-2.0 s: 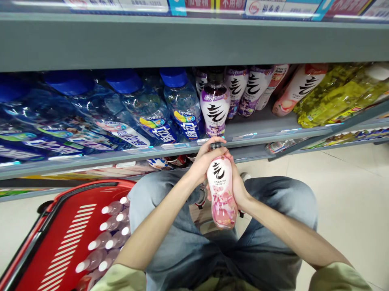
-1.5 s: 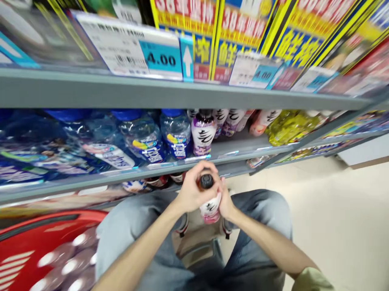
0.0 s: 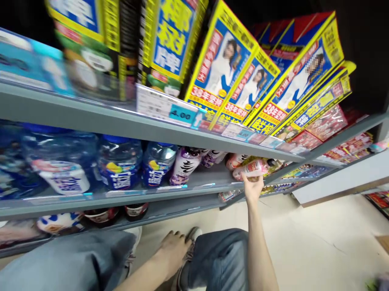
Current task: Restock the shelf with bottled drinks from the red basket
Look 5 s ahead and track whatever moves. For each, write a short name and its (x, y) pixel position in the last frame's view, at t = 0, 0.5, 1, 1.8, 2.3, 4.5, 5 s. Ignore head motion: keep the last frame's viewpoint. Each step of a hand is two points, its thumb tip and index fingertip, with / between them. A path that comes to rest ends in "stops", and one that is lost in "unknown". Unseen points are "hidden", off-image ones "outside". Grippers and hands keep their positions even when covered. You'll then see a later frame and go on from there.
left hand: (179, 263)/(188, 248) (175, 274)/(184, 258) (176, 269)/(184, 256) (181, 277)/(185, 269) outside unknown
right hand: (242, 172)/(254, 168) (241, 171)/(256, 170) (243, 171)/(260, 171) (209, 206)/(211, 201) (174, 269)/(163, 265) outside outside

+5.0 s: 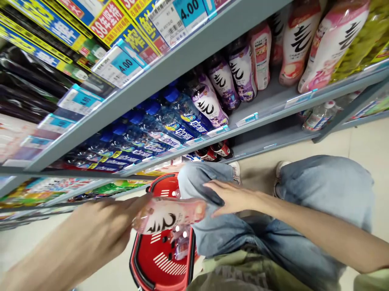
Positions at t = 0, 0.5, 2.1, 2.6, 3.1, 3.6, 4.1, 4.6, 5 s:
pink drink bottle with black cap: (167, 216) (212, 177) (246, 135) (249, 136) (247, 136) (249, 137) (249, 135) (248, 137) (252, 135)
left hand: (125, 227)/(145, 207) (189, 156)/(206, 149) (252, 165)/(248, 142) (253, 170)/(250, 141) (250, 154)/(251, 142) (240, 142)/(250, 140) (253, 162)/(251, 145) (253, 172)/(251, 142) (254, 169)/(250, 147)
right hand: (213, 217)/(203, 187) (215, 202)/(214, 193) (254, 115)/(236, 137) (255, 115)/(236, 134) (255, 115)/(239, 131) (256, 116)/(240, 130) (256, 116)/(239, 135) (255, 116)/(241, 133) (254, 114)/(247, 128)

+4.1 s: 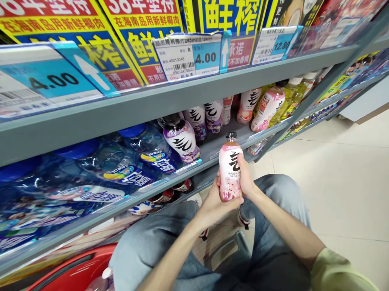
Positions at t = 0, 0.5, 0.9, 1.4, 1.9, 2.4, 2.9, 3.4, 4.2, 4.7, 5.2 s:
pink drink bottle with black cap: (231, 170) (231, 172) (233, 169) (235, 166) stops
left hand: (243, 198)/(232, 179) (244, 209)/(231, 176) (241, 205)/(228, 180) (241, 200)/(227, 176) (243, 198)/(227, 175) (243, 198)/(227, 174) (244, 197)/(225, 172) (243, 197)/(225, 172) (237, 200)/(224, 173) (235, 200)/(224, 173) (246, 205)/(224, 173)
right hand: (239, 152)/(219, 170) (239, 153)/(222, 169) (239, 151)/(227, 162) (246, 147)/(230, 161) (247, 144)/(231, 159) stops

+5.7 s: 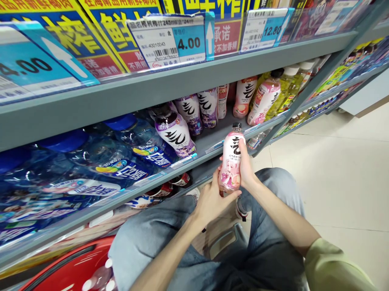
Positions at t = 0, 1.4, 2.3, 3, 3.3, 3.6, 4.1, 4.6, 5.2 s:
pink drink bottle with black cap: (233, 160) (233, 159) (240, 166) (231, 173) stops
left hand: (238, 191)/(219, 168) (236, 192)/(226, 172) (224, 184)/(243, 184) (223, 178)/(234, 178) (224, 178)/(234, 178) (225, 178)/(234, 178) (225, 179)/(235, 181) (223, 180)/(235, 184) (227, 188)/(236, 184)
right hand: (239, 138)/(226, 153) (250, 135)/(226, 142) (254, 134)/(238, 138) (235, 143)/(223, 149) stops

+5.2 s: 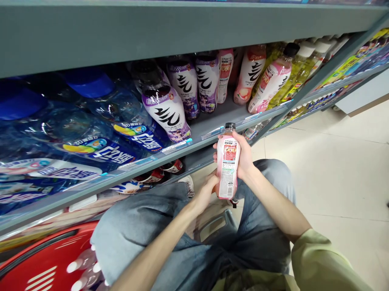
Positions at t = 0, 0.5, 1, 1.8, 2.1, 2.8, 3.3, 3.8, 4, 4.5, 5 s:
pink drink bottle with black cap: (227, 163) (228, 163) (230, 163) (231, 160) (230, 161) (228, 159) (229, 163) (230, 163) (230, 161) (237, 159) (252, 89)
left hand: (223, 177)/(231, 173) (223, 183)/(233, 172) (226, 194)/(235, 173) (230, 197)/(228, 165) (236, 197)/(229, 165) (234, 186)/(223, 163) (222, 174)/(229, 173) (218, 165)/(230, 172) (224, 171)/(224, 167) (233, 174)/(226, 165) (260, 111)/(244, 96)
right hand: (232, 130)/(219, 138) (232, 130)/(220, 138) (234, 129)/(220, 137) (236, 128)/(225, 136) (235, 129)/(225, 137) (240, 132)/(224, 137) (240, 131)/(225, 135) (245, 132)/(232, 135) (246, 129)/(233, 139) (252, 134)/(239, 146) (276, 133)/(265, 142)

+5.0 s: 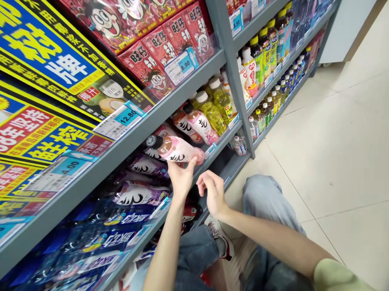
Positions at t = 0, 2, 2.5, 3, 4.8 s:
pink drink bottle with black cap: (176, 150) (187, 140) hidden hidden hidden
left hand: (196, 156)/(183, 151) (164, 278)/(174, 256) outside outside unknown

